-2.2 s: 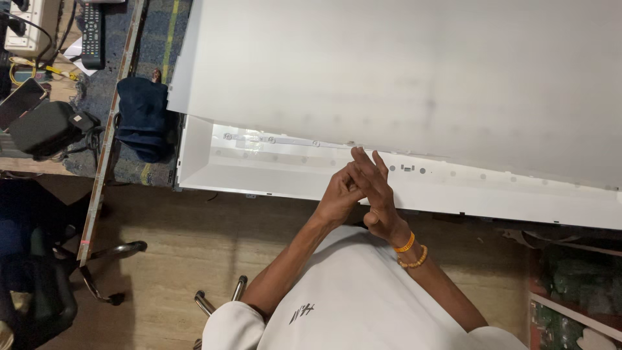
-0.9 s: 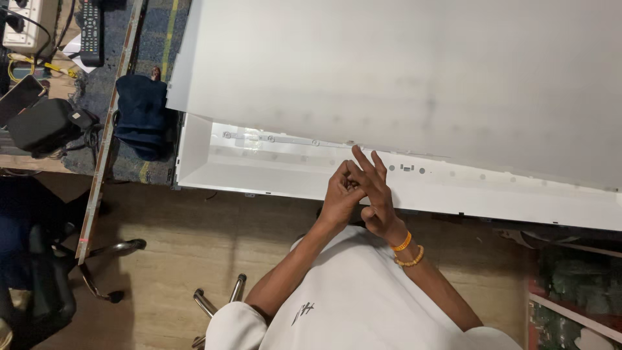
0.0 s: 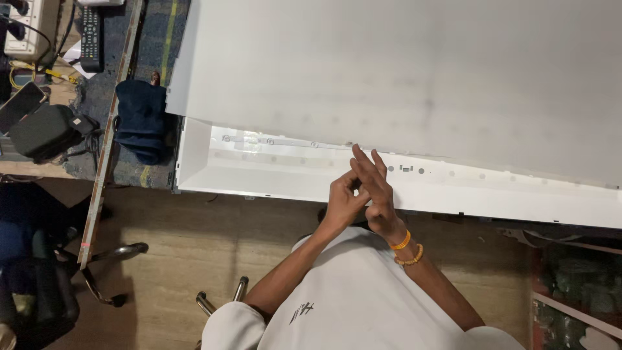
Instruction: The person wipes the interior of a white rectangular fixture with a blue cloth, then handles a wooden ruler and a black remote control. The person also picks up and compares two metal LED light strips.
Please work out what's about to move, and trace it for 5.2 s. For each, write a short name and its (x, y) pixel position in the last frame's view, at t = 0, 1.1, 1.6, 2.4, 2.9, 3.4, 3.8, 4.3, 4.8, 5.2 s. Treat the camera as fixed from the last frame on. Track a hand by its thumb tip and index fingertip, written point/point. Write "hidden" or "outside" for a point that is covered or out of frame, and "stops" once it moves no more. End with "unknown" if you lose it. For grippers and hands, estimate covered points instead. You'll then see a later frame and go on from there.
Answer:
left hand: (372, 186)/(370, 182) (370, 192)/(370, 186) (387, 186)/(383, 181) (589, 184)/(563, 86) outside outside outside outside/(618, 163) outside outside
right hand: (377, 212)/(351, 160) (378, 210)/(354, 162) (413, 204)/(379, 156) (551, 175)/(534, 87) outside outside outside outside outside outside

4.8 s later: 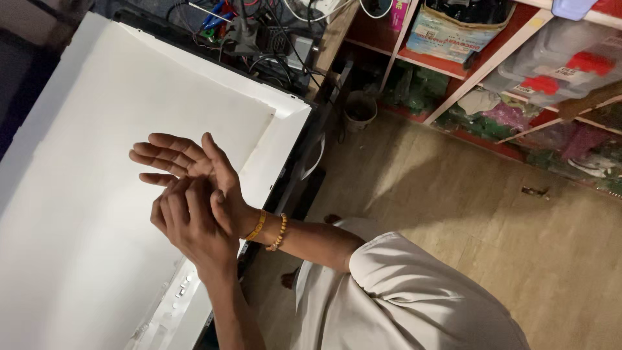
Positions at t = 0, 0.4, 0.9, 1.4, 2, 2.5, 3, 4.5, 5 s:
left hand: (212, 188)/(205, 180) (203, 186)/(199, 182) (186, 173)/(199, 182) (184, 166)/(198, 178) (328, 162)/(320, 147) (349, 150)/(348, 155) (394, 122)/(391, 125) (392, 128)/(389, 131) (310, 196)/(304, 187)
right hand: (208, 135)/(150, 142) (207, 137)/(145, 141) (207, 143)/(144, 158) (210, 149)/(145, 159) (303, 147)/(282, 143) unknown

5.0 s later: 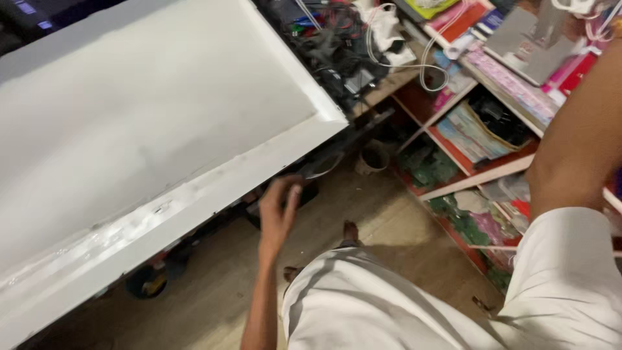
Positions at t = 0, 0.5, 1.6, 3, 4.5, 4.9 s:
bundle of LED light strips: hidden hidden (56, 156) (25, 174) outside (6, 177)
single LED light strip: hidden (97, 162) (75, 175) (73, 180) (56, 177) (49, 180)
left hand: (296, 186)/(295, 179) (78, 150)/(48, 128) (65, 181)/(89, 163) (47, 177)/(70, 157) (53, 175)/(80, 167) (49, 177)/(68, 170)

